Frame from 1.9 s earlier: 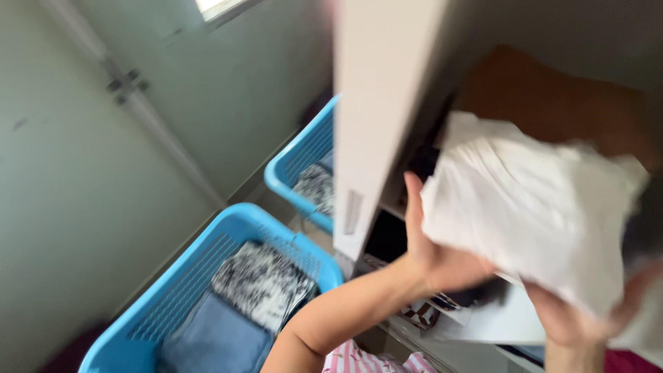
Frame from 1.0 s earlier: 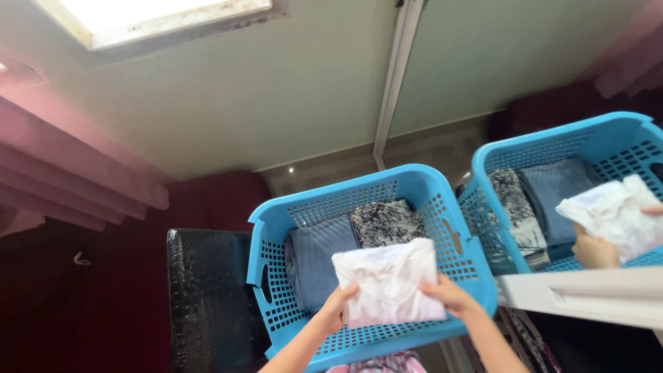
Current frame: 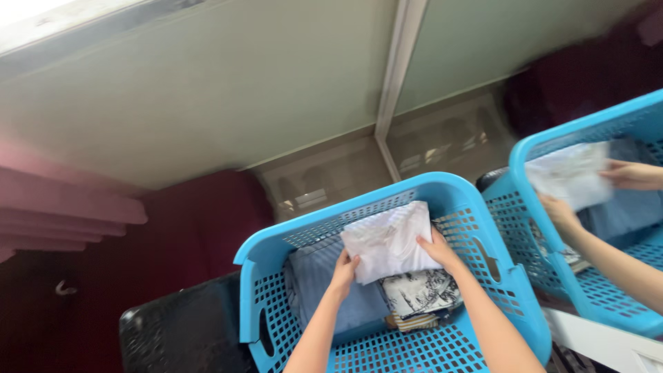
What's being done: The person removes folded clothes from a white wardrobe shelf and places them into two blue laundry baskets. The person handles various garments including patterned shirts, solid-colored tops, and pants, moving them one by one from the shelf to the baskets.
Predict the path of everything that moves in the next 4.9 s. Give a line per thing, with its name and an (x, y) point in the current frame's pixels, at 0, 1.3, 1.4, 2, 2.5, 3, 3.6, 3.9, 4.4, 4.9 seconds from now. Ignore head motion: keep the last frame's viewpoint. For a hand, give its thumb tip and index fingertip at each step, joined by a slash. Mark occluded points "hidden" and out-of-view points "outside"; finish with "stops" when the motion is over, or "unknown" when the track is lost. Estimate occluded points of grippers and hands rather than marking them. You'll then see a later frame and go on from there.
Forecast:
folded white shirt: (391, 241) (420, 252) (420, 252) (420, 252) (420, 252) (420, 252) (420, 252) (420, 252) (420, 252) hidden
folded rust-brown garment: hidden hidden hidden hidden hidden hidden outside outside outside (422, 260)
left hand: (359, 255)/(356, 243) (424, 345)/(428, 307) outside/(466, 335) outside outside outside outside outside outside (384, 261)/(381, 246)
right hand: (415, 236)/(417, 223) (498, 350)/(499, 325) outside/(535, 354) outside unknown

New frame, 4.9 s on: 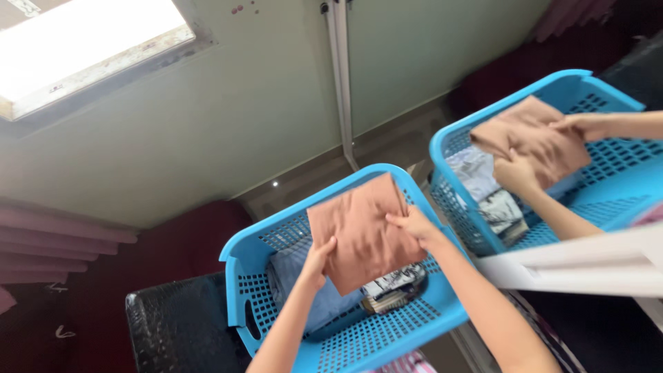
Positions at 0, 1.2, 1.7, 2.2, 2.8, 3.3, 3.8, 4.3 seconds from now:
folded beige garment: outside outside outside outside outside outside outside (522, 357)
left hand: (334, 239)/(334, 229) (363, 261)/(344, 224) (431, 285)/(436, 265) outside outside outside outside (458, 336)/(472, 336)
right hand: (387, 217)/(383, 210) (366, 247)/(369, 215) (477, 314)/(479, 290) outside outside outside outside outside/(582, 359)

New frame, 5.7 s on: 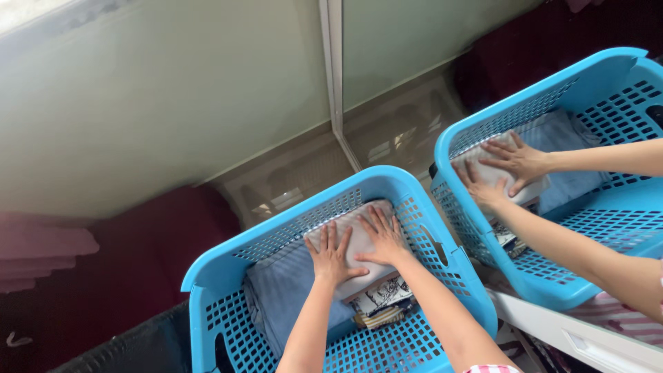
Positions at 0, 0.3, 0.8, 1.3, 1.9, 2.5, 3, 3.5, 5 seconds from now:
folded dark gray cloth with diamond emblem: outside outside outside outside outside outside outside outside (285, 296)
left hand: (366, 276)/(348, 227) (367, 276)/(349, 227) (381, 294)/(367, 251) outside outside outside outside outside/(387, 372) (290, 309)/(261, 291)
right hand: (357, 259)/(360, 216) (358, 258)/(362, 215) (413, 298)/(423, 261) outside outside outside outside outside/(527, 368) (298, 274)/(289, 251)

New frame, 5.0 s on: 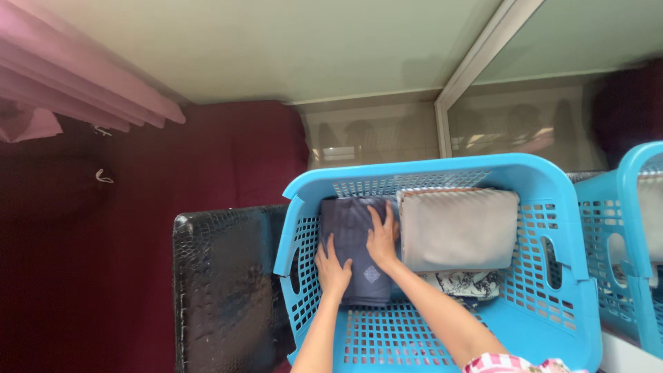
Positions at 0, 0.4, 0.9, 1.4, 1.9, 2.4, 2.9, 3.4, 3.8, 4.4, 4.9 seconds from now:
folded purple patterned sarong: hidden hidden hidden hidden hidden hidden hidden outside outside (346, 268) (352, 252)
left hand: (351, 262)/(331, 234) (354, 301)/(340, 245) (373, 269)/(355, 243) outside outside outside outside outside (409, 372)/(423, 362) (348, 300)/(344, 299) (363, 279)/(325, 251)
right hand: (370, 233)/(371, 208) (360, 236)/(372, 205) (380, 285)/(380, 266) outside outside unknown

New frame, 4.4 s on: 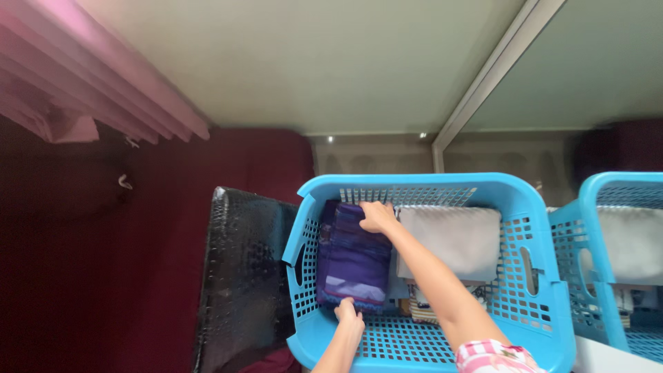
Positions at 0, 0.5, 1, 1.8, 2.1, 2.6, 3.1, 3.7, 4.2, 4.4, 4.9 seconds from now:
folded purple patterned sarong: (354, 256) (360, 244) (364, 248) (412, 266) (412, 266) (412, 266) (412, 266) (412, 266) (412, 266) (412, 266) hidden
folded blue, black and orange striped sarong: outside outside outside outside outside hidden hidden outside outside (571, 370) (386, 259)
left hand: (352, 293)/(348, 294) (367, 276)/(335, 247) (361, 271)/(330, 251) outside outside outside outside outside outside/(547, 370) (451, 330)/(452, 313) (376, 291)/(377, 284)
right hand: (366, 222)/(361, 204) (345, 250)/(338, 221) (350, 262)/(346, 231) outside outside outside outside outside outside outside (389, 219)/(384, 203)

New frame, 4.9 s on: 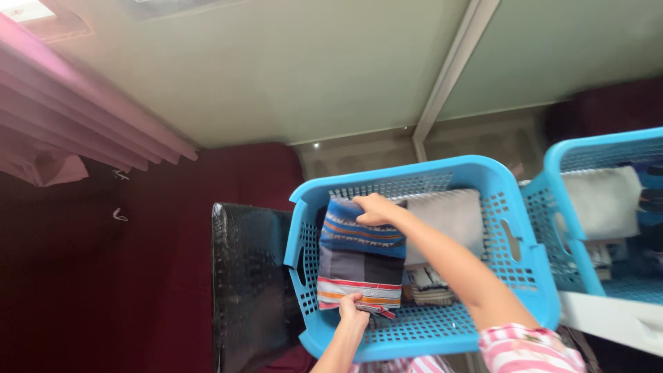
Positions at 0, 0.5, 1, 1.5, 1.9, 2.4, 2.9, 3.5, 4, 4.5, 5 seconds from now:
folded blue, black and orange striped sarong: (362, 256) (355, 253) (359, 249) (360, 251) (383, 241) stops
left hand: (360, 289)/(360, 282) (361, 290)/(356, 292) (373, 270)/(351, 225) (364, 278)/(355, 224) (413, 262)/(408, 240) outside outside outside outside outside outside
right hand: (359, 219)/(353, 205) (343, 213)/(333, 205) (348, 233)/(346, 211) (365, 270)/(363, 240) (434, 313)/(430, 288) outside outside outside outside outside outside

